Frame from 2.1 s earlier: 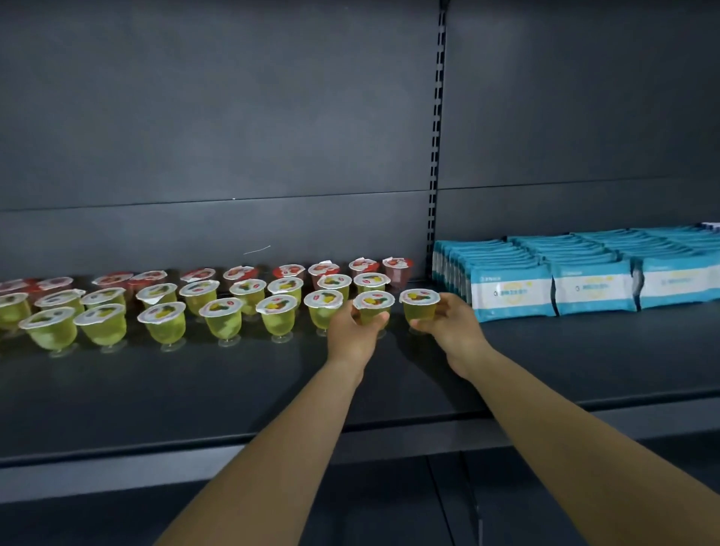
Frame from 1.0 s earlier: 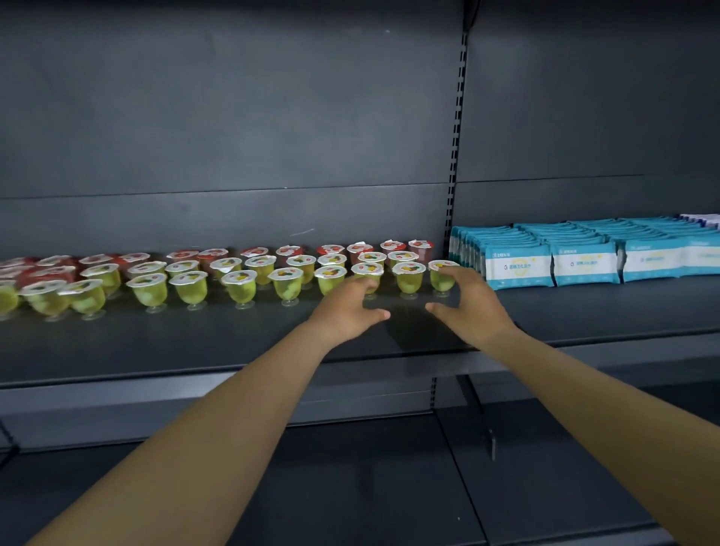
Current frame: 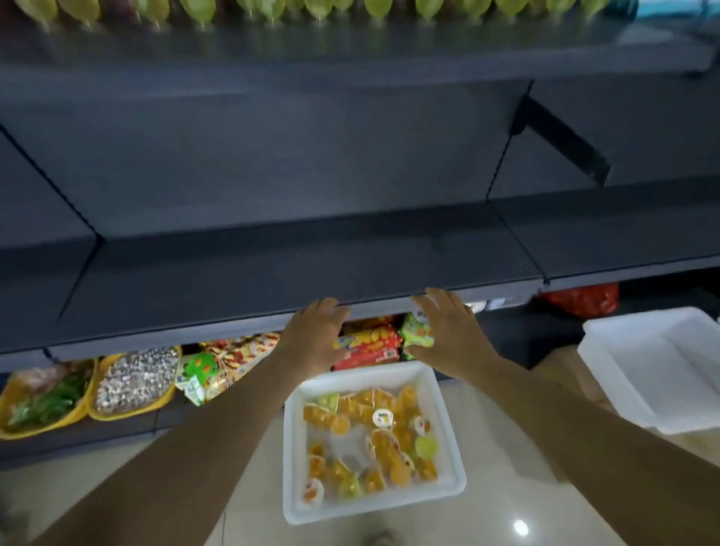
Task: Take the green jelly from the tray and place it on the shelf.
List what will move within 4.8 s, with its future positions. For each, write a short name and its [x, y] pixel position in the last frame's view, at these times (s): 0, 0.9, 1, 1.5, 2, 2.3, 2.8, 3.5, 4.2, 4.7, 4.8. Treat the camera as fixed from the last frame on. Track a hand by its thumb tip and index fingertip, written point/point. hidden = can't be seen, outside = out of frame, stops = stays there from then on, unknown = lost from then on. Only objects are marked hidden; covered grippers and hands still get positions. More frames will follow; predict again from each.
green jelly cup: [328, 402] [332, 401] [331, 402] [331, 405] [337, 406] [337, 399] [253, 371] outside outside outside outside
green jelly cup: [382, 418] [382, 418] [379, 417] [380, 417] [378, 414] [369, 401] [294, 377] outside outside outside outside
left hand: [353, 344]/[347, 301] [333, 414]/[324, 392] [334, 413]/[325, 393] [339, 413]/[328, 397] [344, 412]/[331, 398] [346, 400]/[338, 405] [263, 379]/[263, 367] outside outside outside outside
right hand: [403, 342]/[410, 291] [371, 404]/[387, 405] [372, 403]/[384, 411] [375, 408]/[384, 410] [378, 416]/[377, 412] [372, 404]/[372, 403] [299, 383]/[294, 378] outside outside outside outside

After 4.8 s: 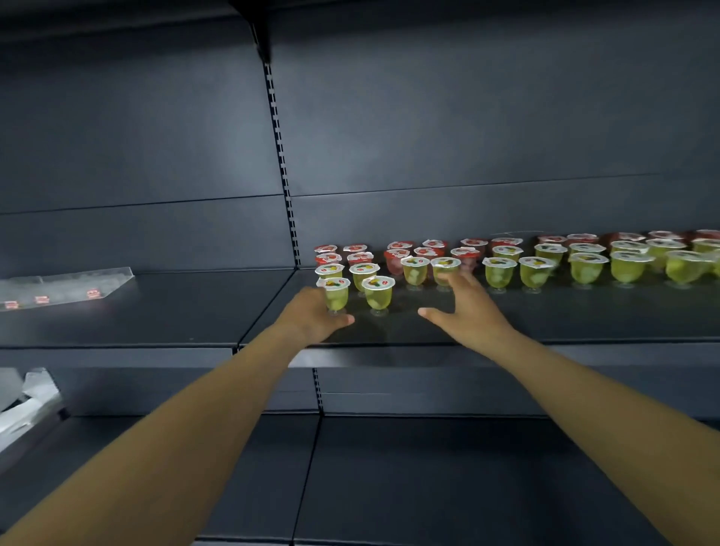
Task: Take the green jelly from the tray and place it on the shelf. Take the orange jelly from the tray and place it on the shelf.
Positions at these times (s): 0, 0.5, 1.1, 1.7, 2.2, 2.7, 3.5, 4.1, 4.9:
green jelly cup: outside outside outside outside outside outside outside [649, 514] [461, 279]
green jelly cup: hidden hidden outside outside outside outside outside outside [573, 272]
left hand: [354, 318]/[340, 310] [566, 488]/[535, 387] outside outside outside outside outside [690, 536]/[665, 513] [484, 277]/[451, 268]
right hand: [418, 310]/[434, 276] [668, 527]/[671, 423] outside outside outside outside outside outside [553, 288]/[554, 263]

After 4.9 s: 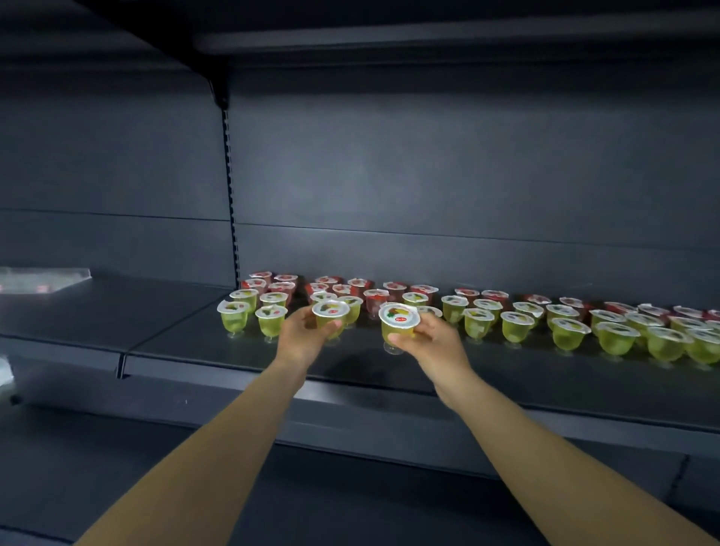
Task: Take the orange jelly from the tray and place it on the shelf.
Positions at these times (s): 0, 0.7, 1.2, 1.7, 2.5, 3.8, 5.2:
green jelly cup: [398, 322] [363, 321] stops
green jelly cup: outside outside outside outside outside outside [418, 336]
orange jelly cup: outside outside outside outside outside outside [369, 339]
left hand: [341, 317]/[323, 306] [329, 321]/[322, 314] [339, 335]/[328, 334] outside/[424, 495] outside outside [377, 349]/[375, 329]
right hand: [387, 334]/[395, 312] [355, 329]/[364, 316] [385, 345]/[402, 328] outside/[495, 501] outside outside [409, 345]/[417, 331]

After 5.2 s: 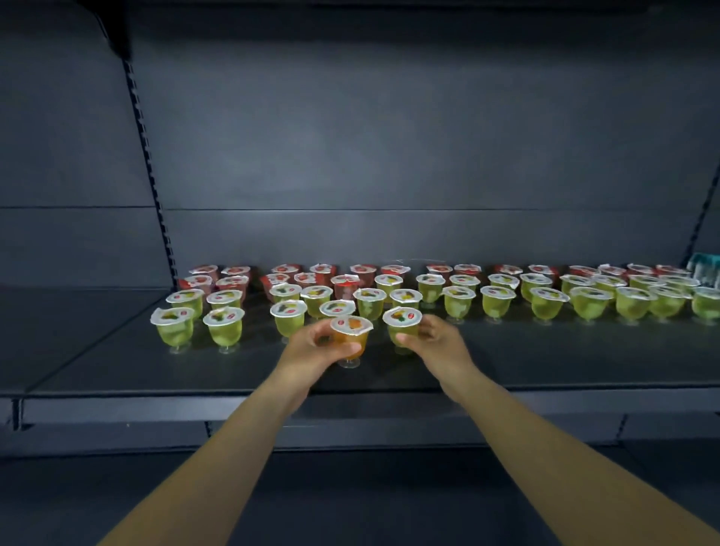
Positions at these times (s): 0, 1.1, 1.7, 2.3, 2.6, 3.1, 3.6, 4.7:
orange jelly cup: [350, 337] [453, 322] stops
orange jelly cup: outside outside outside outside outside outside outside [599, 436]
orange jelly cup: outside outside outside outside outside outside outside [688, 420]
left hand: [362, 348]/[355, 324] [465, 331]/[451, 317] outside/[564, 492] outside outside outside outside [634, 475]/[620, 434]
right hand: [395, 336]/[401, 320] [529, 337]/[533, 289] outside/[621, 500] outside outside outside outside [691, 434]/[679, 407]

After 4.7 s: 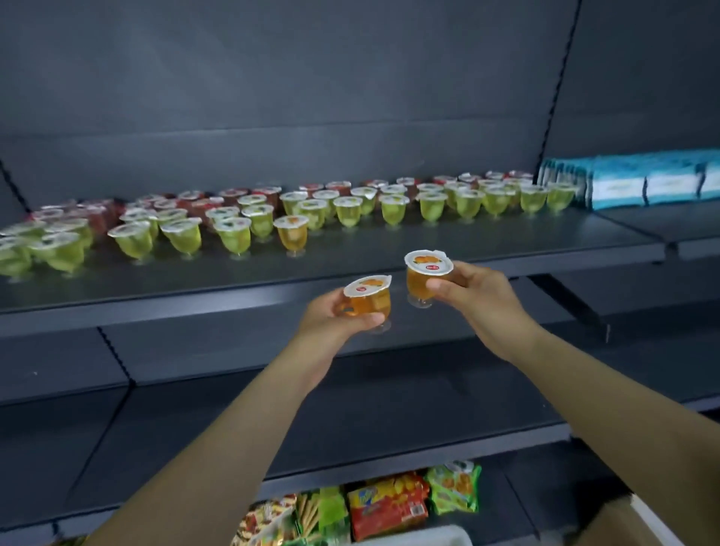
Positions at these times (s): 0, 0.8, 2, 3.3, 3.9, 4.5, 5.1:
orange jelly cup: [369, 297] [323, 231] [338, 225] hidden hidden hidden [336, 229]
orange jelly cup: [428, 275] [359, 224] [374, 222] hidden hidden hidden [373, 224]
orange jelly cup: outside outside outside outside outside outside [446, 387]
orange jelly cup: outside outside outside outside outside outside [496, 359]
left hand: [384, 320]/[379, 292] [336, 244]/[323, 219] [347, 232]/[337, 226] outside outside outside [460, 395]/[442, 372]
right hand: [425, 283]/[421, 265] [355, 230]/[357, 218] [372, 229]/[375, 219] outside outside outside [493, 376]/[485, 345]

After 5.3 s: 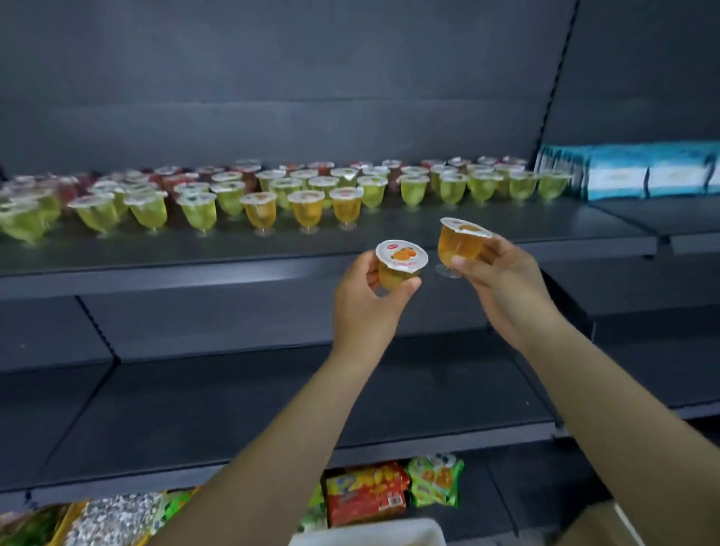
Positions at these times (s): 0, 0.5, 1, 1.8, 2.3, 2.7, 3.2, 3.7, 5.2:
orange jelly cup: [399, 265] [400, 198] [400, 195] hidden hidden hidden hidden hidden [397, 200]
orange jelly cup: [461, 242] [434, 194] [435, 193] hidden hidden hidden hidden hidden [432, 199]
orange jelly cup: outside outside outside outside outside outside outside outside [484, 192]
orange jelly cup: outside outside outside outside outside outside outside outside [521, 195]
left hand: [418, 280]/[398, 254] [410, 204]/[397, 197] [411, 202]/[397, 199] [378, 519]/[376, 488] outside outside outside outside [493, 199]/[476, 188]
right hand: [450, 262]/[454, 232] [425, 211]/[431, 195] [430, 209]/[438, 193] [418, 501]/[423, 462] outside outside outside outside [512, 199]/[516, 191]

